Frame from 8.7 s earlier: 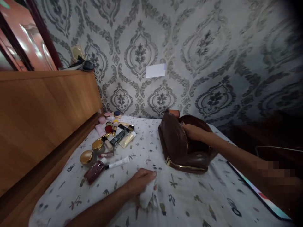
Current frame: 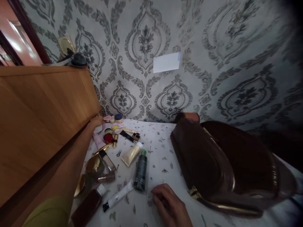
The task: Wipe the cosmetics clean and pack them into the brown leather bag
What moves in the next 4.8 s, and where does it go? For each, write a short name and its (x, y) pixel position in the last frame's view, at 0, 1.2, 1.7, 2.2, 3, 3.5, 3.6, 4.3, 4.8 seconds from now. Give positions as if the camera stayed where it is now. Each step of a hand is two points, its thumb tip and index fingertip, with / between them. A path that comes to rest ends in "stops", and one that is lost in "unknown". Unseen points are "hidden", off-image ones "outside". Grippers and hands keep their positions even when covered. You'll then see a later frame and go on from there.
white wipe: hidden hidden (163, 204) outside outside (157, 214) outside outside outside
frosted jar with gold lid: (94, 166) (77, 187) outside outside (189, 226) (177, 222) (184, 225) outside (185, 218)
left hand: (106, 121)/(104, 120) (102, 169)/(97, 163) outside/(168, 222) outside outside/(177, 204) (172, 218)/(163, 197) (179, 221)/(175, 201) (180, 218)/(172, 213) outside/(170, 195)
right hand: (155, 195)/(151, 197) (153, 202)/(149, 201) (173, 219)/(153, 211) outside (210, 214)/(174, 211) outside/(184, 223) outside/(181, 217) outside outside/(187, 218)

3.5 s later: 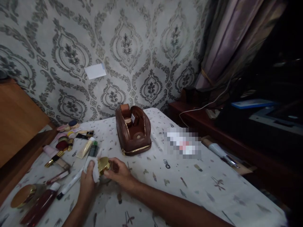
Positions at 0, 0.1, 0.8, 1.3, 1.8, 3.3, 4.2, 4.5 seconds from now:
white wipe: (92, 169) (97, 170) (91, 183) (104, 175) (94, 174) hidden (105, 181) (107, 179)
frosted jar with gold lid: (104, 166) (106, 166) (101, 179) (106, 162) (106, 169) (110, 173) (109, 154) (129, 105)
left hand: (99, 165)/(100, 160) (99, 163)/(104, 157) (96, 160)/(100, 163) (107, 168)/(104, 156) (94, 159)/(100, 158) unknown
right hand: (104, 172)/(105, 164) (101, 179)/(105, 163) (96, 198)/(98, 170) (107, 166)/(106, 160) (102, 178)/(105, 160) (108, 182)/(103, 160) (114, 160)/(115, 143) (131, 109)/(136, 100)

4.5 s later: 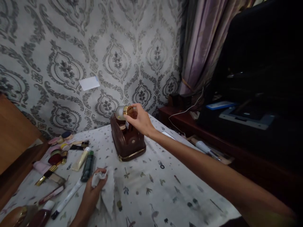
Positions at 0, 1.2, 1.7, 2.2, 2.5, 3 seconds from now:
white wipe: (105, 186) (111, 193) (111, 189) (112, 193) (111, 190) (97, 190)
left hand: (107, 174)/(106, 173) (112, 182)/(112, 180) (114, 181)/(113, 179) (113, 182)/(114, 179) (110, 183)/(114, 180) (98, 177)/(101, 176)
right hand: (124, 116)/(128, 108) (120, 132)/(120, 129) unknown

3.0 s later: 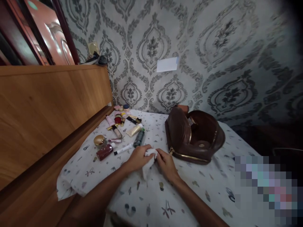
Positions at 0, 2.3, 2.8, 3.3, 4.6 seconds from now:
white wipe: (149, 162) (120, 105) (122, 106) (124, 106) hidden
round jar with pink lid: (117, 108) hidden hidden (128, 103) (172, 159)
left hand: (153, 154)/(154, 155) (122, 107)/(120, 107) unknown

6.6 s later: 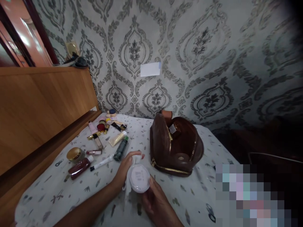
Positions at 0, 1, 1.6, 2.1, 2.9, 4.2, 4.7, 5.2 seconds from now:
white wipe: (129, 180) (131, 171) (132, 174) (139, 173) (134, 173) (131, 169) (136, 177) (132, 180)
round jar with pink lid: (140, 178) (139, 179) (139, 181) (145, 178) (141, 174) (137, 176) (142, 182) (140, 185)
left hand: (132, 156)/(141, 155) (130, 155)/(137, 161) (132, 157)/(132, 168) (143, 179)/(144, 159) (133, 163)/(142, 158) (130, 154)/(139, 161) (136, 163)/(148, 167) (135, 160)/(138, 168)
right hand: (147, 177)/(140, 173) (142, 181)/(143, 175) (141, 183)/(145, 182) (145, 179)/(144, 174) (143, 181)/(146, 173) (140, 185)/(138, 173) (139, 191)/(143, 171) (133, 199)/(141, 171)

